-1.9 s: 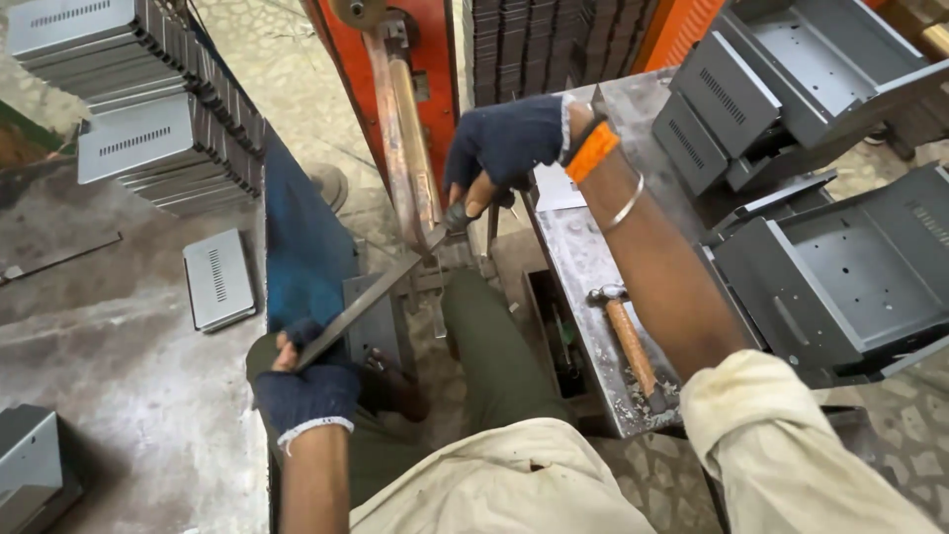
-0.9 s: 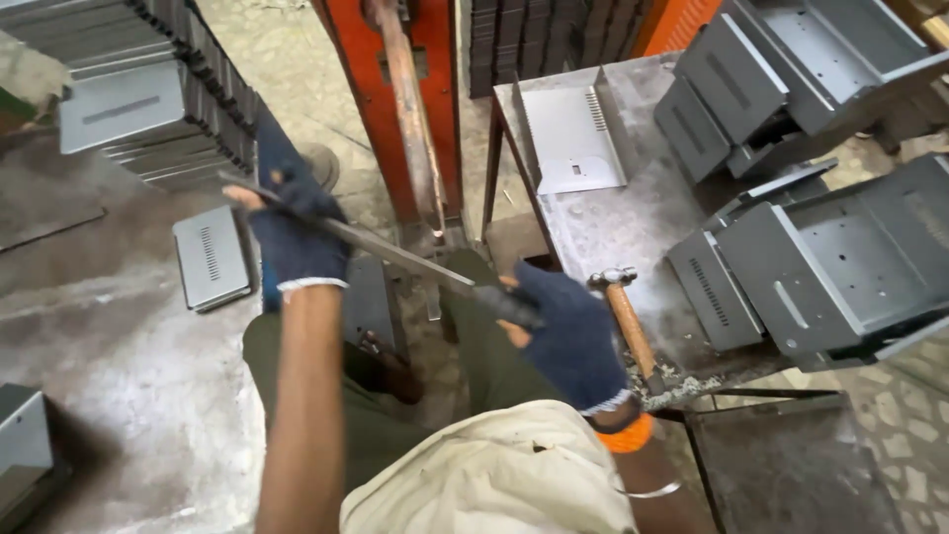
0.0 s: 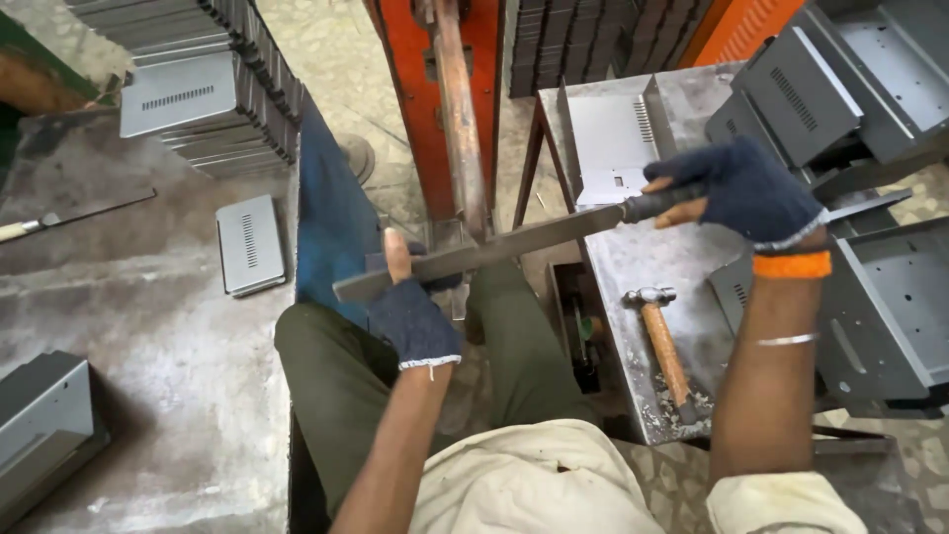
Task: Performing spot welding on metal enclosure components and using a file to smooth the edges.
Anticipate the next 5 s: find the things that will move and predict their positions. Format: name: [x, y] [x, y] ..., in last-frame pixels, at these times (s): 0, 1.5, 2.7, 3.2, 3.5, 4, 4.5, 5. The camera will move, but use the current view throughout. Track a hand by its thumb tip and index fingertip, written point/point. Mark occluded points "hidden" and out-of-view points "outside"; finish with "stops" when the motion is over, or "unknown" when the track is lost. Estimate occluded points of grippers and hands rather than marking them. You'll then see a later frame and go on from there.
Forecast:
large flat file with black handle: [519, 242] [504, 320] [605, 163] [603, 148] [606, 148] [581, 165] stops
grey sheet-metal enclosure body: [41, 415] [41, 415] [41, 415] [41, 415] [41, 415] [41, 415] outside outside
grey sheet-metal enclosure body: [53, 466] [53, 466] [53, 466] [53, 466] [53, 466] [53, 466] outside [38, 451]
left hand: [398, 230]/[399, 245] [463, 134]/[487, 155] [431, 238]/[441, 252] [435, 261]/[447, 267] [424, 265]/[438, 273] [386, 260]/[395, 263] outside outside
right hand: [657, 222]/[646, 181] [511, 405]/[506, 355] [602, 224]/[616, 204] [577, 195]/[593, 184] [591, 194]/[593, 192] [408, 278]/[411, 268] [170, 366]/[160, 356] [186, 355]/[175, 347]

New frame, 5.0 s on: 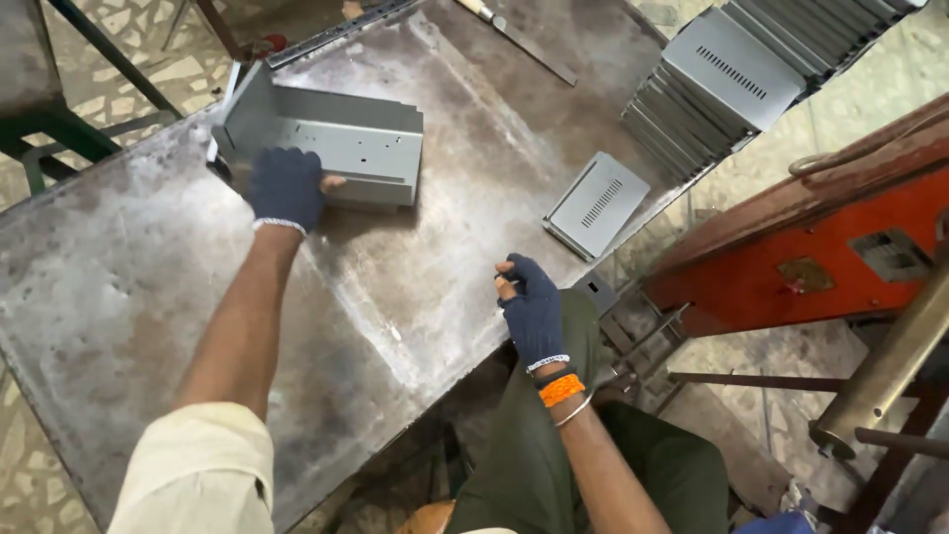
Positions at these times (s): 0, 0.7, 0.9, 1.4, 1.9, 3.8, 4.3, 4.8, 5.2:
grey sheet-metal enclosure body: [323, 144] [446, 310] [485, 311] [686, 314] [769, 290] [786, 329] outside hidden outside
grey sheet-metal enclosure body: [334, 190] [401, 326] [422, 310] stops
small vented metal end panel: [598, 205] [598, 205] [598, 205] [598, 205] [592, 211] [557, 165] [530, 217] [675, 293] [659, 331]
left hand: [336, 179]/[310, 176] [455, 334]/[461, 314] [470, 311]/[474, 263] [612, 309]/[665, 271] [638, 254]/[653, 214] [552, 187]/[552, 165] [521, 254]/[583, 223] [751, 353]/[856, 407] [706, 374]/[790, 421]
right hand: [500, 280]/[501, 266] [506, 310]/[509, 296] [510, 328]/[525, 284] [608, 309]/[642, 267] [670, 321]/[717, 334] [704, 349]/[765, 375] [788, 389]/[893, 432] outside outside

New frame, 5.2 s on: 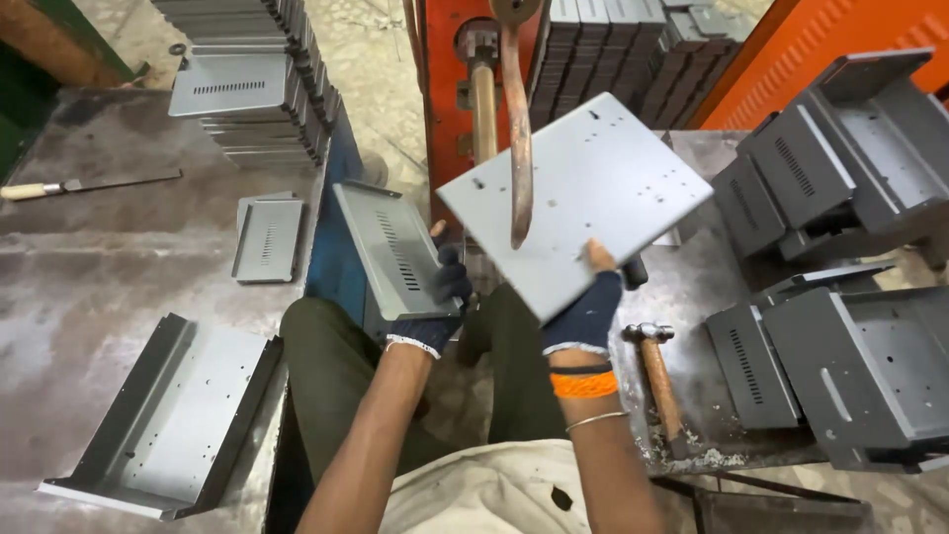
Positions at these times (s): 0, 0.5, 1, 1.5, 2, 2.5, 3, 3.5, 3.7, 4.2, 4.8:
grey sheet-metal enclosure body: [575, 200] [577, 230] [574, 233] [578, 228] [573, 200] [572, 174] [573, 176] [576, 179] [572, 184] [551, 181] [552, 179]
small vented metal end panel: [394, 252] [454, 279] [466, 273] [468, 269] [464, 241] [466, 209] [468, 208] [472, 216] [467, 231] [466, 251] [462, 239]
left hand: [382, 249]/[440, 227] [429, 278]/[466, 294] [456, 250]/[479, 286] [455, 248]/[481, 264] [514, 323]/[448, 238] [508, 285]/[444, 207] [513, 289]/[446, 208] [512, 291]/[452, 214] [492, 276]/[457, 214] [447, 200]/[411, 179] [447, 188]/[415, 167]
right hand: [607, 236]/[595, 235] [541, 282]/[557, 281] [550, 293]/[548, 280] [558, 300]/[546, 277] [549, 258]/[558, 252] [555, 226]/[558, 228] [555, 222]/[558, 225] [553, 237]/[560, 230] [555, 237]/[563, 223] [555, 238]/[564, 229] [558, 238]/[557, 228]

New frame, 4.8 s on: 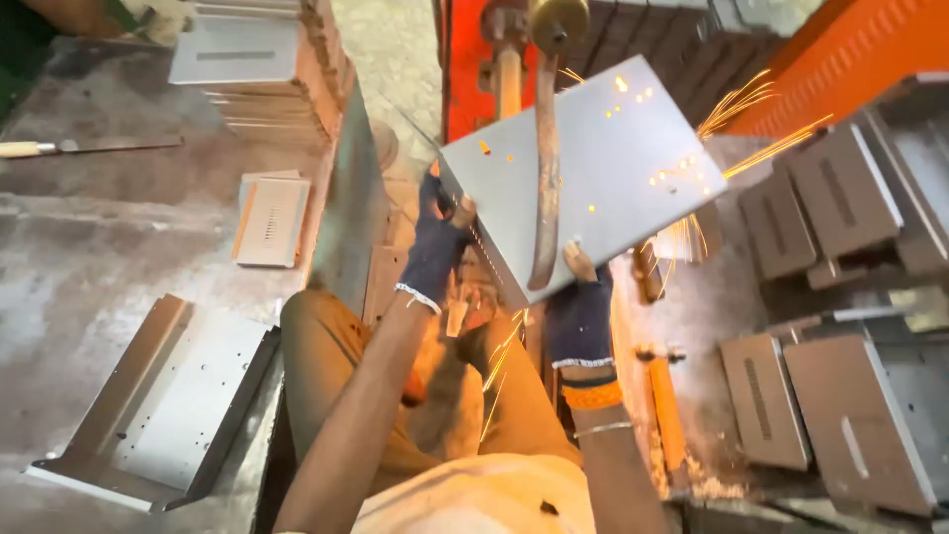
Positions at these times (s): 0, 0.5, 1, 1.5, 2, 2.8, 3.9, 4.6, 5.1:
grey sheet-metal enclosure body: [583, 175] [590, 207] [581, 206] [608, 197] [611, 193] [602, 193] [592, 175] [544, 174] [529, 163]
small vented metal end panel: [480, 234] [506, 297] [547, 311] [576, 315] [577, 312] [571, 307] [575, 294] [521, 292] [499, 278]
left hand: [467, 179]/[433, 152] [455, 226]/[437, 190] [463, 248]/[482, 209] [498, 247]/[519, 218] [504, 256]/[518, 231] [498, 260]/[509, 232] [526, 280]/[493, 216] [466, 272]/[442, 218] [436, 264]/[401, 202]
right hand: [584, 240]/[583, 228] [592, 276]/[582, 274] [644, 250]/[635, 240] [666, 249]/[655, 241] [661, 241]/[653, 242] [655, 249]/[651, 237] [664, 228]/[649, 219] [607, 231]/[598, 214] [586, 225]/[583, 198]

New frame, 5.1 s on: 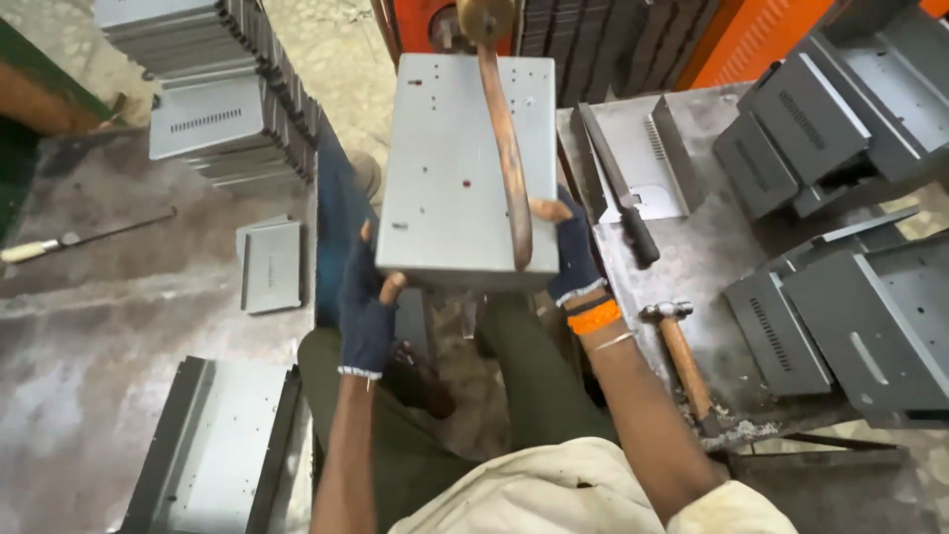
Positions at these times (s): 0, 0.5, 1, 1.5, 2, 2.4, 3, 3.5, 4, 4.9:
ball-peen hammer with wooden handle: [682, 360] [682, 360] [682, 360] [682, 360] [654, 346] [573, 361] [576, 345] [670, 340] [645, 352] [645, 352]
grey sheet-metal enclosure body: [470, 166] [559, 165] [561, 176] [542, 226] [505, 266] [505, 287] [510, 286] [541, 272] [537, 277] [587, 228]
small vented metal end panel: [466, 279] [560, 282] [556, 291] [458, 288] [464, 321] [462, 331] [466, 328] [461, 302] [460, 277] [476, 262]
left hand: [403, 278]/[358, 227] [508, 272]/[471, 233] [502, 271]/[442, 233] [477, 258]/[440, 220] [477, 261]/[435, 268] [473, 262]/[439, 274] [478, 257]/[444, 274] [480, 248]/[458, 248] [488, 241]/[465, 206] [494, 277]/[465, 212]
right hand: [538, 212]/[532, 188] [638, 206]/[631, 197] [628, 229]/[600, 219] [541, 273]/[537, 267] [645, 336]/[658, 329] [551, 327]/[556, 329] [547, 320]/[562, 304] [653, 304]/[672, 286] [519, 214]/[536, 242] [526, 209]/[561, 232]

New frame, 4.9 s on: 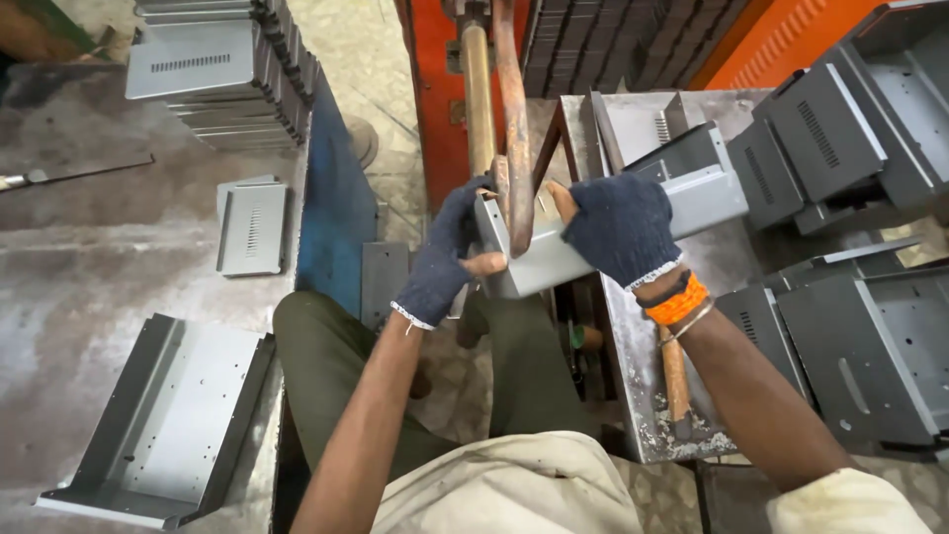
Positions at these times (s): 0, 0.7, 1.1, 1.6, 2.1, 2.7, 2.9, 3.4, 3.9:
left hand: [510, 262]/[486, 190] [507, 264]/[487, 195] [509, 267]/[485, 198] [506, 269]/[486, 202] [505, 260]/[485, 190] [503, 254]/[482, 181] [504, 233]/[480, 170] [447, 188]/[496, 179] [440, 188]/[487, 169]
right hand: [553, 194]/[585, 222] [552, 196]/[582, 223] [551, 208]/[574, 216] [550, 204]/[574, 227] [555, 204]/[580, 227] [567, 206]/[578, 213] [552, 178]/[570, 196] [547, 180]/[565, 194] [550, 188]/[570, 203]

